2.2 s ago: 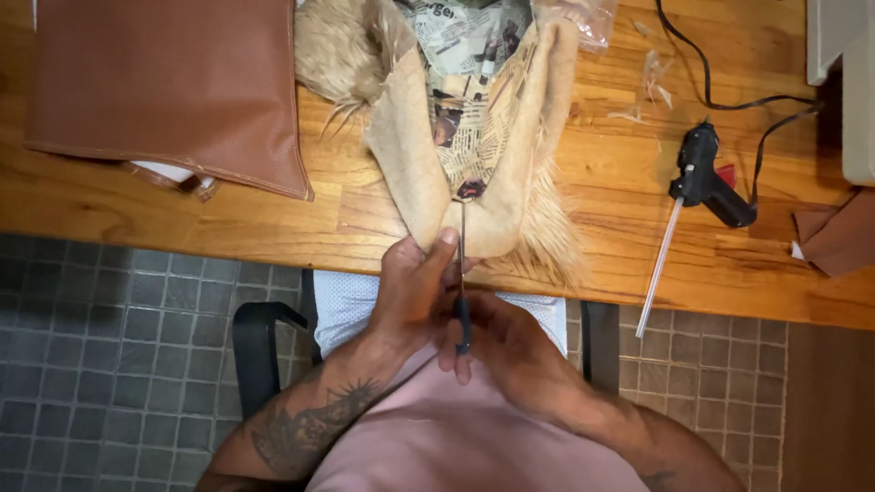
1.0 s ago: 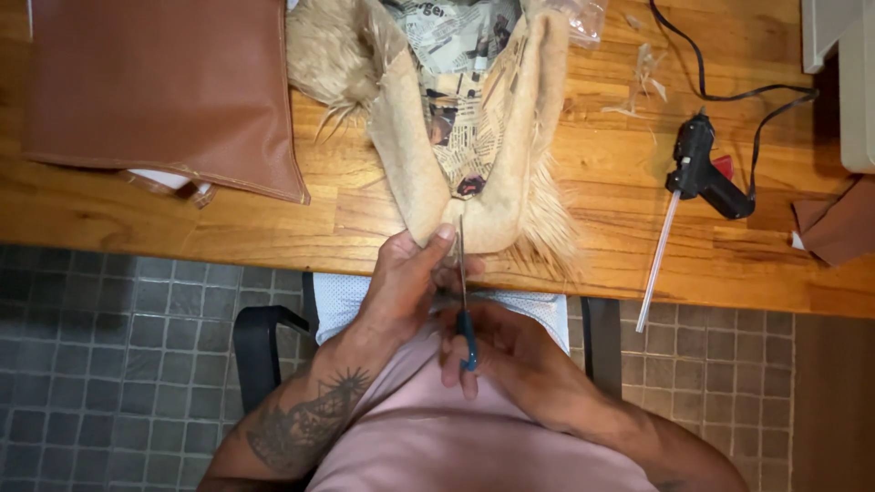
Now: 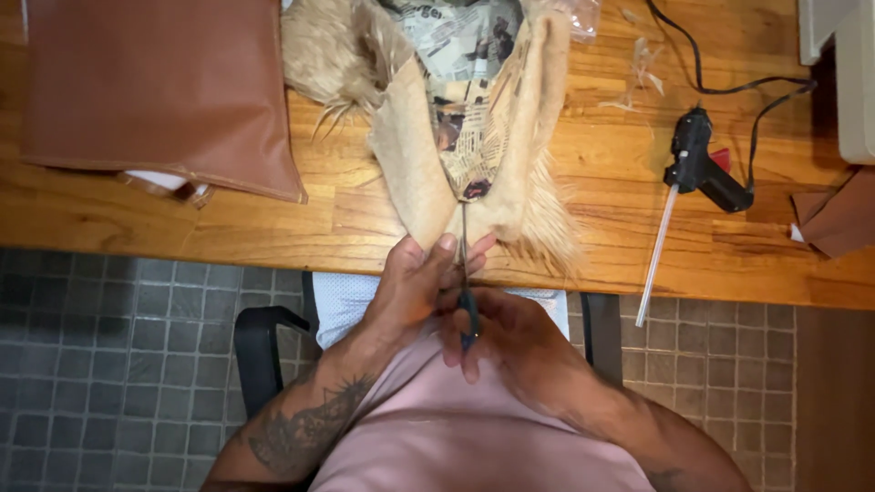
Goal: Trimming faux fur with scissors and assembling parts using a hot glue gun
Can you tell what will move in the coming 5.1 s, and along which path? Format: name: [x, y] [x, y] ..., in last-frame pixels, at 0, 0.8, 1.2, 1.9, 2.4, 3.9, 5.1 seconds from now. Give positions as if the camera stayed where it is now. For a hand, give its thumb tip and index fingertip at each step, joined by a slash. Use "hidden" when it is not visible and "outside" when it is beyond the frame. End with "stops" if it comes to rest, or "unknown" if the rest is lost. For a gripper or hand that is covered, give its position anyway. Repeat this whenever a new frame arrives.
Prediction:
blue-handled scissors: [466, 284] [469, 271] [470, 273] [561, 196] [445, 109] [454, 299] [432, 286]
newspaper form covered in faux fur: [469, 118] [474, 113] [475, 113] [448, 119] [424, 146] [440, 137] [442, 141]
left hand: [451, 236]/[469, 217] [456, 235]/[477, 248] [457, 237]/[482, 251] [423, 237]/[429, 257] [431, 247]/[439, 244] [426, 244]/[430, 217] [426, 266]/[437, 280]
right hand: [458, 305]/[440, 325] [460, 295]/[448, 317] [457, 301]/[448, 319] [523, 246]/[527, 245] [464, 143]/[458, 102] [462, 351]/[436, 332] [416, 310]/[412, 317]

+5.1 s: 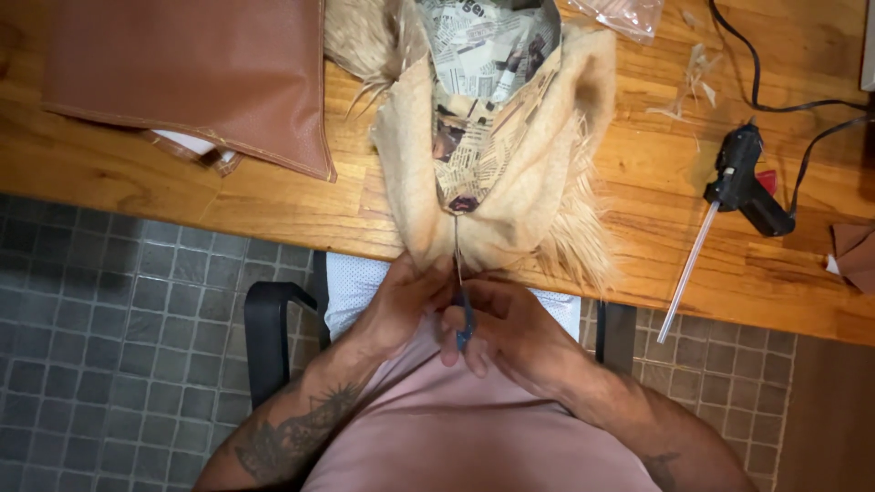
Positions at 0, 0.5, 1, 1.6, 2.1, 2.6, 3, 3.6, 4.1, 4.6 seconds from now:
blue-handled scissors: [459, 284] [466, 294] [465, 300] [467, 319] [468, 314] [471, 321] [483, 322] [507, 331] [500, 299] [502, 321]
newspaper form covered in faux fur: [484, 134] [486, 134] [483, 137] [483, 147] [483, 149] [484, 151] [493, 148] [513, 123] [508, 125] [503, 129]
left hand: [454, 263]/[463, 278] [451, 269]/[456, 279] [453, 274]/[482, 282] [450, 273]/[474, 253] [449, 273]/[466, 258] [445, 244]/[472, 235] [454, 251]/[452, 257] [476, 238]/[483, 192] [500, 247]/[487, 251] [487, 232]/[485, 204]
right hand: [441, 308]/[435, 314] [449, 325]/[437, 321] [463, 325]/[448, 328] [452, 353]/[447, 351] [452, 353]/[450, 351] [456, 363]/[453, 358] [469, 366]/[454, 353] [483, 379]/[473, 358] [473, 344]/[463, 297] [476, 357]/[463, 312]

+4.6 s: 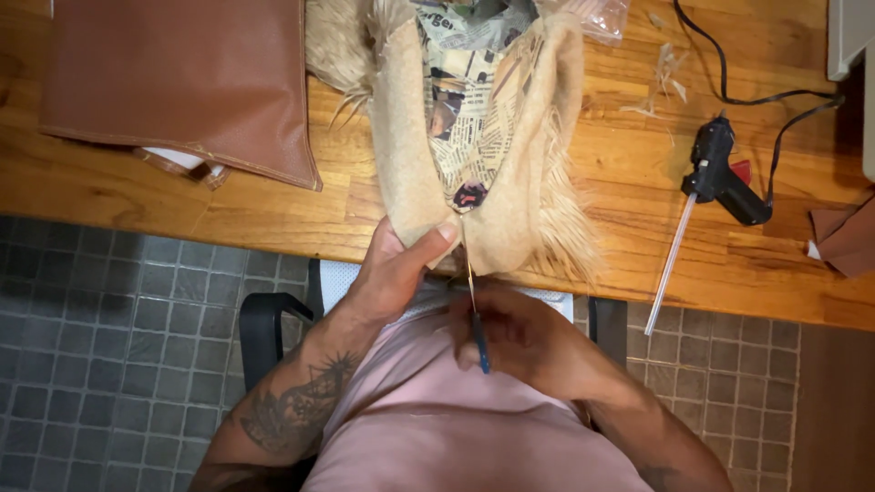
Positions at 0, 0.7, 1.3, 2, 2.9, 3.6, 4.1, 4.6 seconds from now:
blue-handled scissors: [474, 306] [592, 250] [613, 182] hidden [574, 230] stops
newspaper form covered in faux fur: [473, 126] [457, 131] [449, 138] [445, 140] [460, 135] [424, 110] [431, 94] [434, 91]
left hand: [463, 225]/[461, 200] [423, 226]/[426, 199] [427, 229]/[406, 209] [418, 193]/[402, 187] [413, 215]/[422, 174] [392, 144]/[352, 110] [380, 116]/[363, 96] [329, 111]/[349, 99]
right hand: [458, 349]/[447, 307] [594, 289]/[596, 254] [637, 212]/[637, 234] [561, 159]/[532, 107] [481, 145]/[458, 105] [417, 29]/[394, 38] outside outside

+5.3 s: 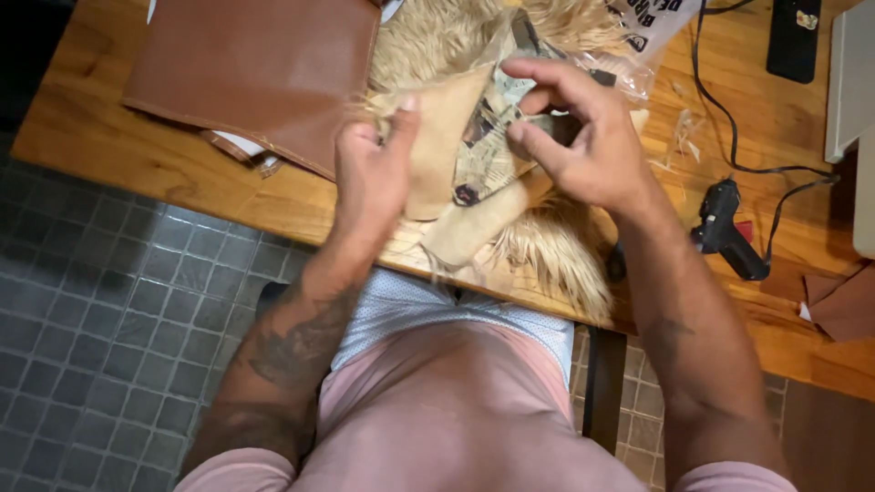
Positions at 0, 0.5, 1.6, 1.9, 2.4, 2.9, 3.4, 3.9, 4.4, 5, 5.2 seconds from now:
black hot glue gun: [723, 227] [723, 227] [766, 240] [738, 254] [715, 170] [669, 179] [650, 148] [645, 164] [621, 190] [641, 163] [626, 176]
newspaper form covered in faux fur: [485, 144] [516, 168] [542, 163] [549, 167] [555, 160] [532, 138] [530, 136] [531, 139] stops
left hand: [419, 109]/[405, 122] [508, 153]/[491, 96] [512, 153]/[519, 145] [535, 161]/[516, 144] [551, 164]/[567, 153] [521, 120]/[531, 99] [527, 130]/[524, 83] [524, 128]/[515, 80] [522, 115]/[533, 96] [508, 113]/[544, 113] [502, 107]/[546, 122]
right hand: [513, 124]/[507, 68] [563, 173]/[571, 126] [741, 242]/[730, 244] [725, 233]/[685, 206] [676, 194]/[655, 158] [660, 197]/[636, 191] [635, 160]/[627, 175] [630, 177]/[626, 182] [608, 205]/[604, 193] [628, 178]/[614, 197] [615, 191]/[611, 206]

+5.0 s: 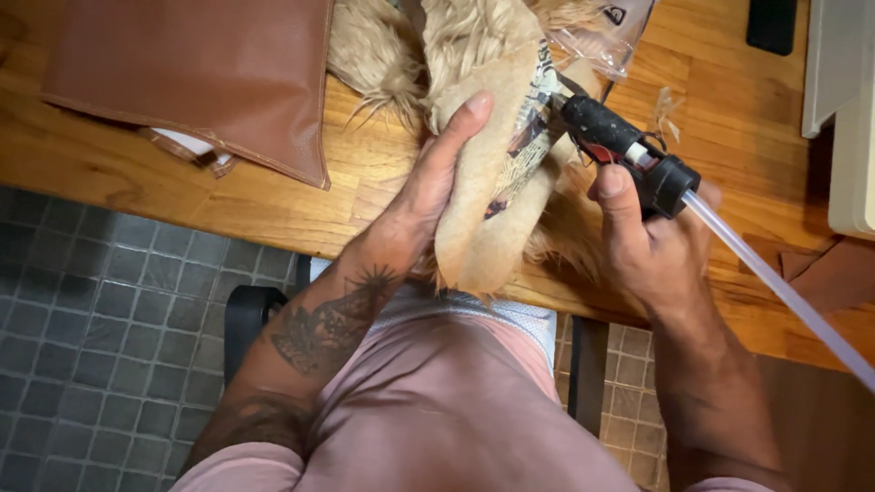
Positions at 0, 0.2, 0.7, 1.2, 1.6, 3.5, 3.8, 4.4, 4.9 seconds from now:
black hot glue gun: [626, 153] [610, 167] [577, 200] [571, 208] [557, 235] [595, 186] [585, 177] [599, 154] [614, 176]
left hand: [482, 102]/[521, 99] [476, 95]/[524, 109] [467, 94]/[530, 88] [461, 94]/[532, 93] [459, 90]/[518, 80] [442, 100]/[514, 89] [445, 93]/[528, 97] [445, 98]/[512, 107] [440, 89]/[539, 105]
right hand: [612, 170]/[597, 188] [598, 184]/[594, 197] [561, 222]/[559, 198] [555, 223]/[547, 201] [540, 248]/[572, 268] [572, 200]/[582, 200] [561, 197]/[567, 180] [570, 177]/[572, 155] [583, 191]/[594, 180]

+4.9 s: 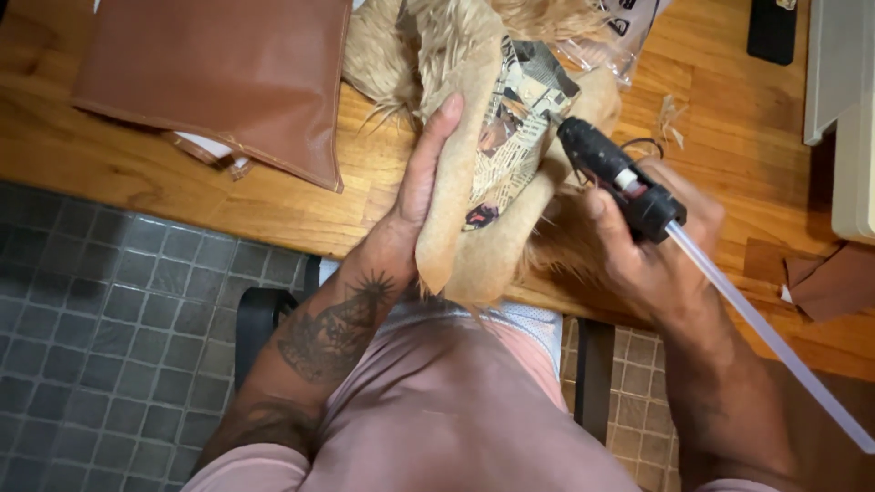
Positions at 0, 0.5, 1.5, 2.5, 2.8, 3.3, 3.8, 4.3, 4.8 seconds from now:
black hot glue gun: [622, 179] [583, 215] [535, 246] [562, 202] [587, 185] [609, 166] [724, 177] [709, 198] [709, 198]
left hand: [457, 97]/[550, 112] [458, 92]/[529, 94] [457, 97]/[492, 82] [469, 103]/[525, 124] [477, 115]/[529, 105] [480, 119]/[527, 114] [434, 110]/[476, 97] [437, 109]/[466, 98] [407, 140]/[455, 114]
right hand: [593, 193]/[603, 184] [559, 232]/[572, 230] [524, 263]/[558, 272] [545, 219]/[573, 237] [569, 205]/[582, 208] [597, 203]/[624, 192] [718, 215]/[751, 196] [708, 196]/[729, 110] [542, 168]/[548, 164]

